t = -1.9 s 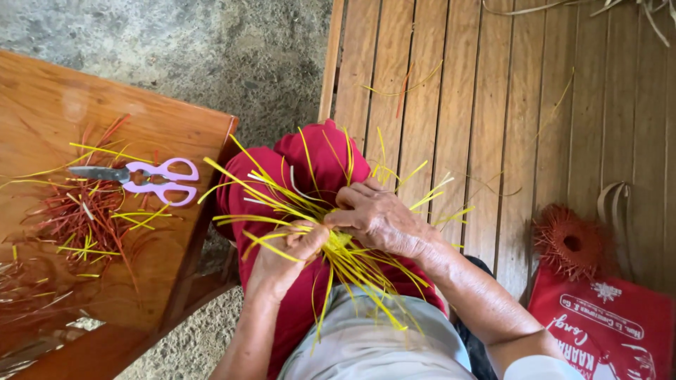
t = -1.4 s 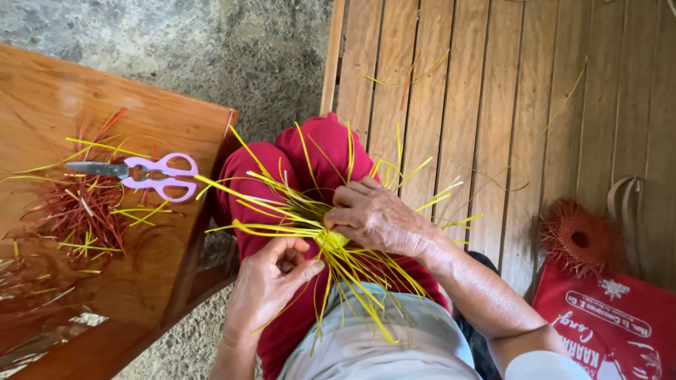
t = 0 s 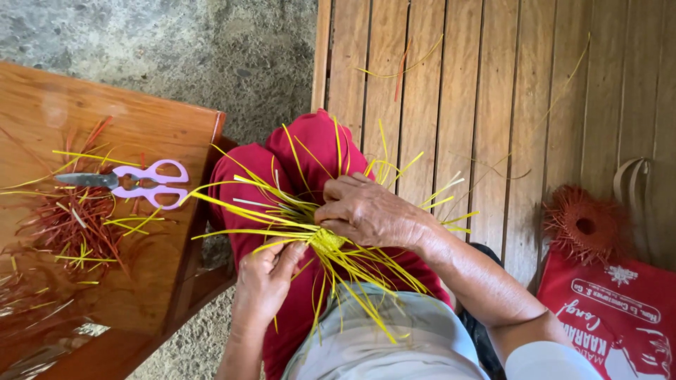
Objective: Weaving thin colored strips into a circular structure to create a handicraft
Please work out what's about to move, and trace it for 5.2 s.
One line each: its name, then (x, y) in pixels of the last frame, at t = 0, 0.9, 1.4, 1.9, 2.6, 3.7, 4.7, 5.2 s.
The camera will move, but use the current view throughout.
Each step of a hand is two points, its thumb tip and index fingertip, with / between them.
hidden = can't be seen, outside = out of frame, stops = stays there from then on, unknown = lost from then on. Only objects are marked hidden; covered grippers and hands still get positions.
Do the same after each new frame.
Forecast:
left hand: (300, 246)/(305, 249) (301, 248)/(300, 245) (304, 247)/(302, 240) (303, 251)/(302, 238) (299, 250)/(300, 246) (308, 261)/(309, 250) (315, 248)/(312, 244) (311, 245)/(310, 248)
right hand: (320, 229)/(316, 223) (316, 226)/(318, 226) (319, 222)/(315, 225) (319, 237)/(319, 238) (316, 225)/(314, 233) (315, 241)/(310, 237) (316, 244)/(316, 241) (322, 227)/(317, 219)

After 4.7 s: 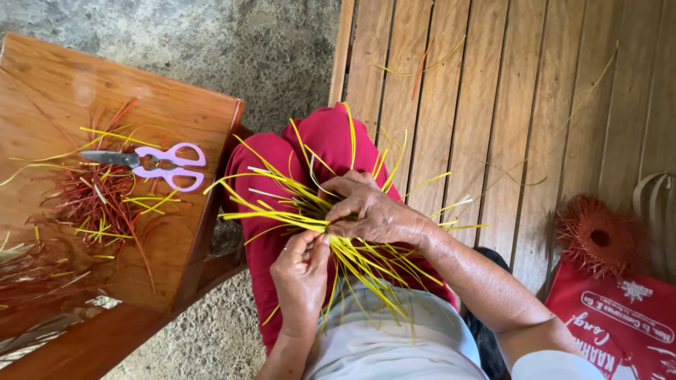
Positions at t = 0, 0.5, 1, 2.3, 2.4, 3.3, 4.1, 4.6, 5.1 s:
right hand: (326, 235)/(326, 232) (334, 218)/(330, 210) (313, 235)/(318, 235) (364, 239)/(355, 214) (355, 242)/(352, 217) (361, 262)/(335, 238) (337, 249)/(326, 232) (336, 237)/(333, 231) (330, 245)/(328, 238)

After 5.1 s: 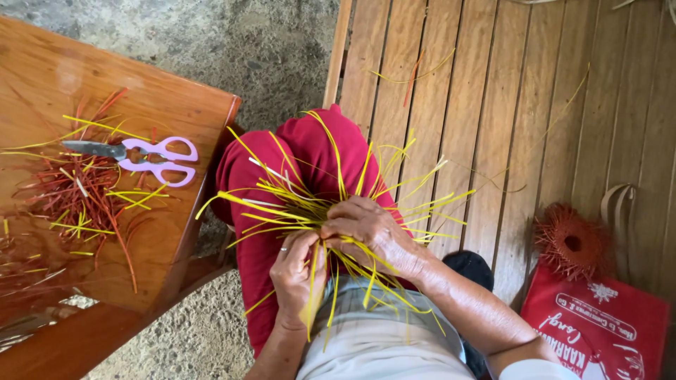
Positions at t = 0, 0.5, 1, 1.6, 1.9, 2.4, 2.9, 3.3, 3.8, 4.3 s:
left hand: (317, 242)/(318, 235) (322, 237)/(323, 232) (324, 237)/(326, 236) (324, 238)/(324, 233) (331, 242)/(322, 250) (324, 240)/(320, 238) (326, 239)/(326, 232) (324, 237)/(322, 239) (325, 238)/(327, 231) (329, 243)/(322, 253)
right hand: (326, 241)/(323, 235) (343, 261)/(331, 251) (339, 243)/(335, 231) (335, 238)/(315, 228) (336, 243)/(316, 236) (316, 242)/(316, 235) (345, 262)/(338, 250) (350, 249)/(340, 232) (343, 231)/(337, 225) (328, 245)/(332, 237)

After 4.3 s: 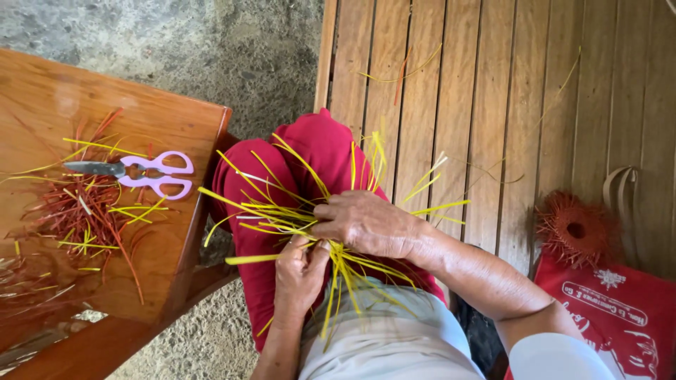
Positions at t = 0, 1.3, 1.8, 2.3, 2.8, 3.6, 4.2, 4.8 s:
left hand: (325, 245)/(319, 255) (329, 245)/(325, 236) (324, 243)/(319, 244) (320, 241)/(316, 236) (321, 238)/(323, 243) (319, 239)/(314, 242) (323, 237)/(316, 228) (321, 235)/(318, 227)
right hand: (321, 247)/(325, 238) (327, 242)/(318, 243) (320, 237)/(323, 236) (319, 240)/(314, 235) (340, 251)/(327, 242) (323, 238)/(317, 230) (323, 235)/(316, 229) (322, 228)/(319, 224)

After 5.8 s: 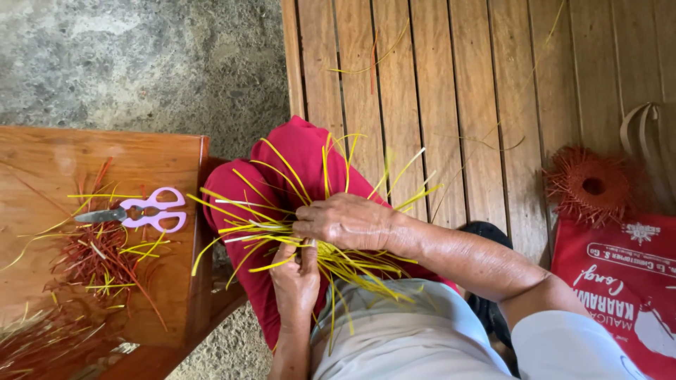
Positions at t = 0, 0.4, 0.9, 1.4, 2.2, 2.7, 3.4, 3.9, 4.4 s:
right hand: (309, 235)/(298, 230) (297, 285)/(291, 263) (330, 278)/(316, 251) (370, 345)/(351, 351) (307, 231)/(312, 234) (292, 270)/(296, 266) (309, 308)/(298, 304) (296, 314)/(285, 305) (313, 239)/(300, 223)

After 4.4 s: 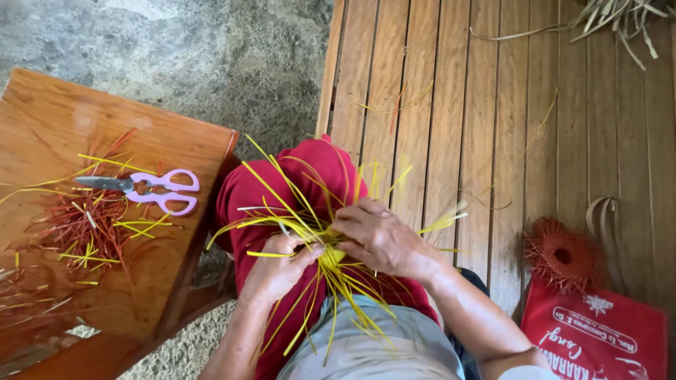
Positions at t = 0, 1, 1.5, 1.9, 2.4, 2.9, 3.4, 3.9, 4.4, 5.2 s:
left hand: (321, 244)/(323, 241) (314, 258)/(316, 253) (315, 250)/(316, 249) (316, 247)/(316, 243) (315, 251)/(314, 244) (312, 252)/(308, 251) (320, 252)/(313, 255) (317, 256)/(317, 252) (322, 257)/(320, 252) (323, 254)/(322, 253)
right hand: (337, 244)/(327, 227) (335, 238)/(328, 233) (340, 240)/(325, 219) (341, 256)/(321, 243) (328, 256)/(313, 250) (312, 252)/(312, 247) (320, 250)/(314, 247) (331, 243)/(316, 248) (322, 252)/(315, 244) (317, 247)/(315, 243)

